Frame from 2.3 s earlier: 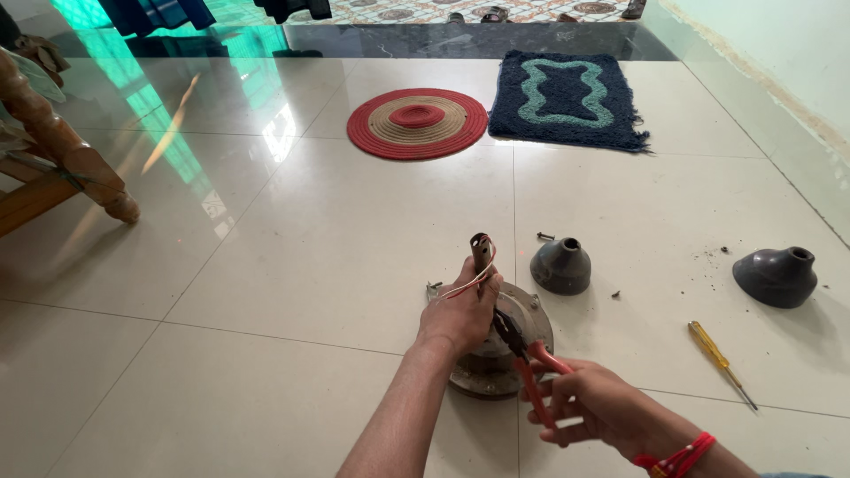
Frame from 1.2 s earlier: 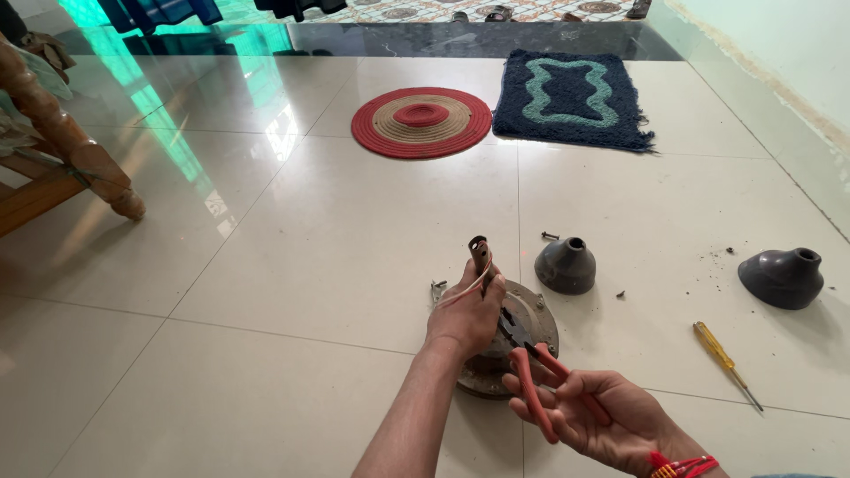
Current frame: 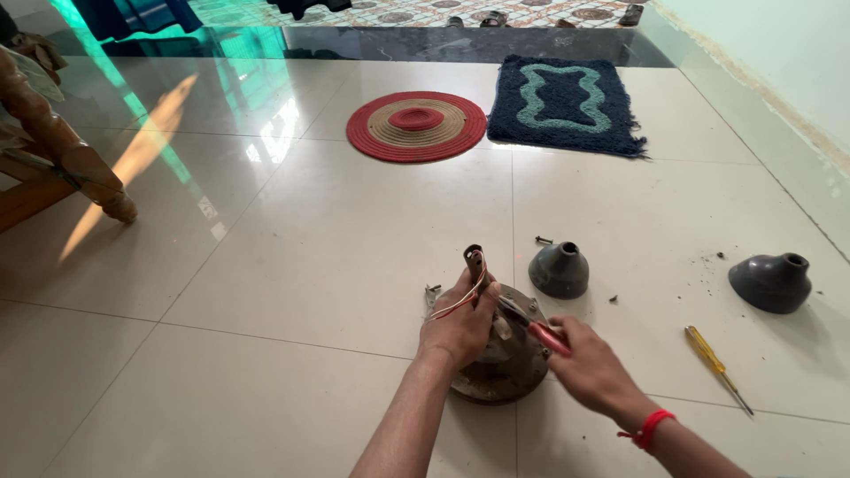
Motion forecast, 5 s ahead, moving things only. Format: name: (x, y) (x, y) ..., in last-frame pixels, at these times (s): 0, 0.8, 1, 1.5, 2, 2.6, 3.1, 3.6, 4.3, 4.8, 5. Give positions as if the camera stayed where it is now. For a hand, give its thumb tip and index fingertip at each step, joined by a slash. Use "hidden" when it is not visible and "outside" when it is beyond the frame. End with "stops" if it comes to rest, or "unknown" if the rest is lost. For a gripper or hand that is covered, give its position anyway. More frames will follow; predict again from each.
red-handled pliers: (538, 331) (619, 381) stops
short metal pipe (fan downrod): (477, 275) (489, 275) (493, 274) (498, 272) (496, 274) (492, 274) (500, 295) (508, 286) (507, 297) (515, 297) (511, 304)
red and white twisted wires: (473, 289) (490, 288) (497, 285) (517, 280) (542, 266) (531, 264) (559, 296) (572, 282) (571, 306) (594, 301) (584, 304)
left hand: (496, 285)/(491, 284) (504, 291)/(491, 285) (505, 286)/(491, 292) (515, 285)/(492, 289) (515, 287)/(488, 286) (513, 284)/(484, 284) (481, 323)/(486, 304) (485, 320)/(485, 306) (483, 320)/(488, 312) (476, 326)/(490, 306) (485, 324)/(487, 314)
right hand: (555, 360)/(556, 324) (501, 322)/(510, 319) (495, 325)/(513, 312) (495, 345)/(512, 311) (495, 359)/(510, 307) (499, 353)/(510, 329) (511, 338)/(505, 306) stops

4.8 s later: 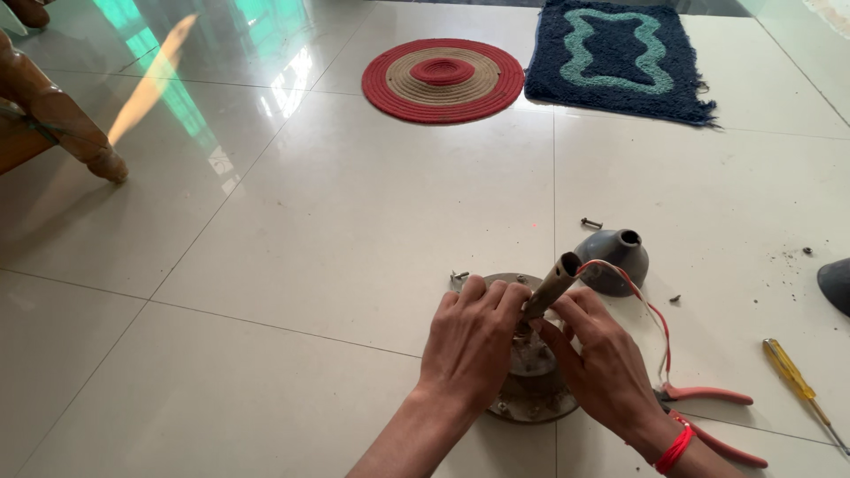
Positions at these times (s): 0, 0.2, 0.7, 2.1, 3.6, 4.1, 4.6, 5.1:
short metal pipe (fan downrod): (550, 288) (544, 296) (535, 271) (540, 261) (621, 232) (582, 274) (570, 268) (570, 268)
red and white twisted wires: (645, 300) (643, 307) (654, 328) (634, 280) (582, 303) (590, 326) (563, 362) (531, 403)
left hand: (502, 318)/(519, 297) (513, 317)/(516, 305) (506, 295)/(499, 293) (502, 313)/(482, 287) (522, 334)/(514, 297) (520, 335)/(508, 320) (514, 348)/(514, 335) (508, 336)/(496, 330)
right hand: (542, 329)/(536, 299) (541, 328)/(535, 300) (518, 310)/(521, 286) (529, 298)/(533, 290) (609, 253)/(602, 262) (613, 266)/(596, 277) (559, 323)/(564, 281) (535, 344)/(533, 305)

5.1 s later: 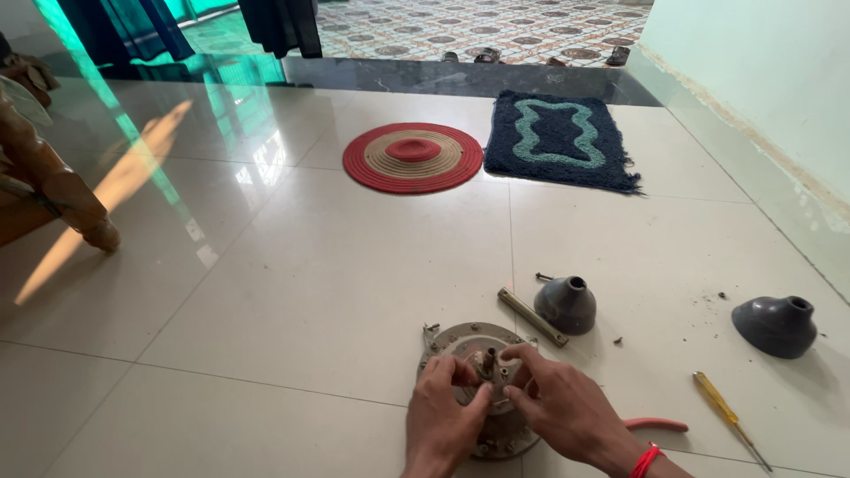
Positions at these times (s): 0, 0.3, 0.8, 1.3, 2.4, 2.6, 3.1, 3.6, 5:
yellow screwdriver: (724, 410) (724, 410) (724, 410) (724, 410) (724, 410) (724, 410) (724, 410) (724, 410) (688, 393)
red and white twisted wires: (486, 422) (470, 445) (501, 418) stops
left hand: (481, 386)/(470, 381) (451, 387)/(456, 357) (444, 369)/(465, 362) (467, 379)/(471, 357) (468, 365)/(472, 368) (467, 368)/(468, 373) (466, 379)/(459, 376) (482, 381)/(488, 346) (401, 374)/(388, 335)
right hand: (506, 390)/(502, 354) (505, 380)/(505, 335) (508, 360)/(497, 354) (510, 356)/(502, 339) (509, 374)/(503, 389) (507, 366)/(503, 384) (508, 373)/(511, 380) (516, 372)/(514, 369) (660, 410)/(677, 387)

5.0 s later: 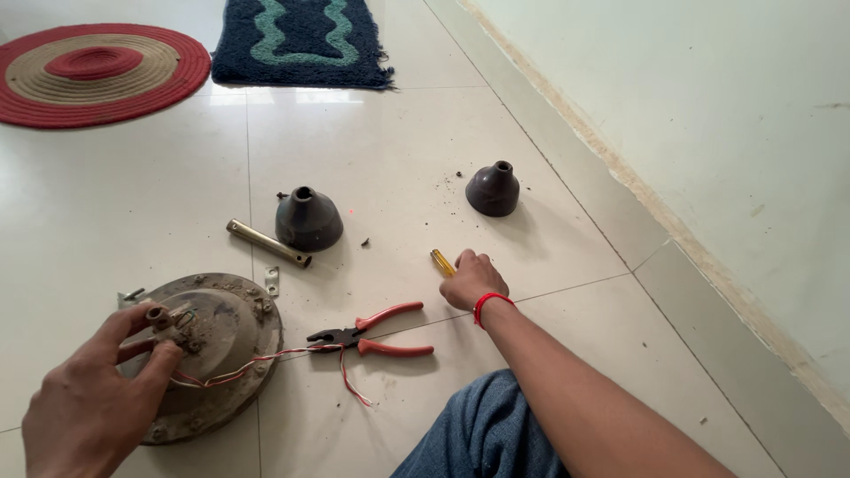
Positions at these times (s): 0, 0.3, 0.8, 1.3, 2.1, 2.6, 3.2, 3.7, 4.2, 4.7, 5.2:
yellow screwdriver: (449, 270) (437, 273) (378, 280) (400, 262) (305, 304) (257, 353) (271, 352) (285, 359) (297, 356) (299, 354) (272, 344)
left hand: (171, 354)/(141, 316) (171, 352)/(145, 316) (182, 346)/(156, 313) (190, 346)/(162, 311) (201, 341)/(186, 293) (225, 333)/(213, 297) (225, 337)/(208, 300) (232, 334)/(213, 299) (242, 333)/(224, 300) (248, 329)/(228, 298) (231, 311)/(211, 285)
right hand: (449, 288)/(460, 264) (450, 287)/(447, 269) (399, 278)/(389, 272) (396, 263)/(384, 261) (326, 317)/(317, 299) (282, 351)/(282, 358) (298, 343)/(297, 375) (316, 343)/(292, 378) (321, 338)/(304, 371) (326, 332)/(307, 367) (305, 325)/(280, 358)

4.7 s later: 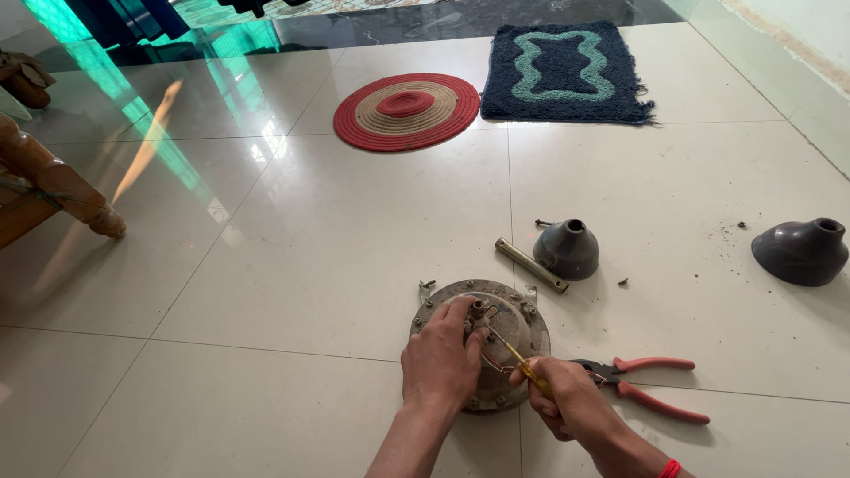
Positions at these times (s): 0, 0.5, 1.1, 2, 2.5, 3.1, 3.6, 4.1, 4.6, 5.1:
yellow screwdriver: (527, 369) (515, 353) (514, 341) (508, 350) (506, 349) (503, 341) (507, 342) (511, 346) stops
left hand: (480, 332)/(467, 300) (469, 312)/(456, 286) (471, 307)/(459, 292) (463, 308)/(452, 280) (464, 309)/(453, 285) (470, 311)/(456, 284) (474, 315)/(461, 289) (475, 323)/(460, 288) (467, 324)/(458, 286) (466, 318)/(455, 307)
right hand: (540, 355)/(515, 382) (527, 343)/(497, 365) (522, 333)/(502, 347) (514, 338)/(489, 353) (512, 335)/(494, 348) (502, 345)/(490, 337) (513, 342)/(503, 362) (519, 350)/(505, 361) (514, 346)/(516, 367) (513, 353)/(502, 374)

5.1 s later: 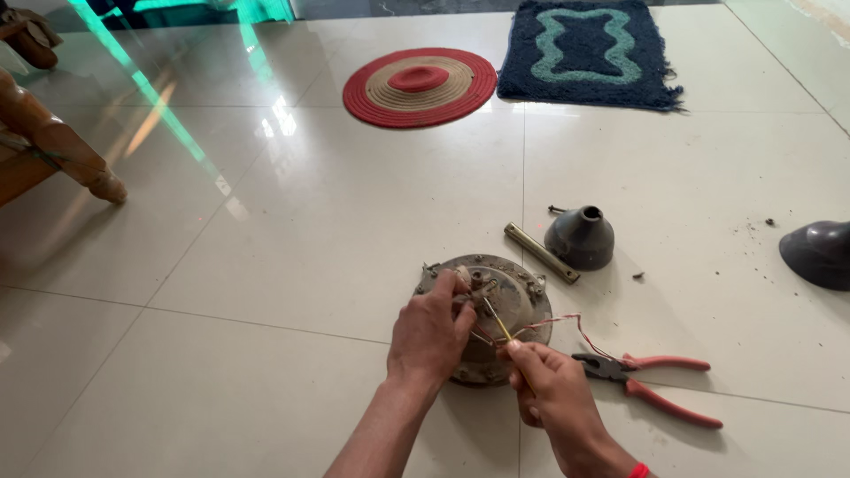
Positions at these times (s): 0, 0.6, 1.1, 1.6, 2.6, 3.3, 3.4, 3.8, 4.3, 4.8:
yellow screwdriver: (511, 340) (529, 346) (517, 344) (518, 344) (520, 341) (521, 344) (521, 344) (515, 342) (522, 353) (521, 342)
left hand: (470, 304)/(459, 292) (479, 308)/(466, 314) stops
right hand: (515, 343)/(503, 362) (540, 329)/(517, 356) (510, 350)/(510, 361) (522, 338)/(513, 359) (510, 344)/(514, 350) (509, 343)/(514, 348) (509, 345)/(515, 348) (518, 339)/(507, 358) (529, 332)/(507, 363) (517, 343)/(521, 345)

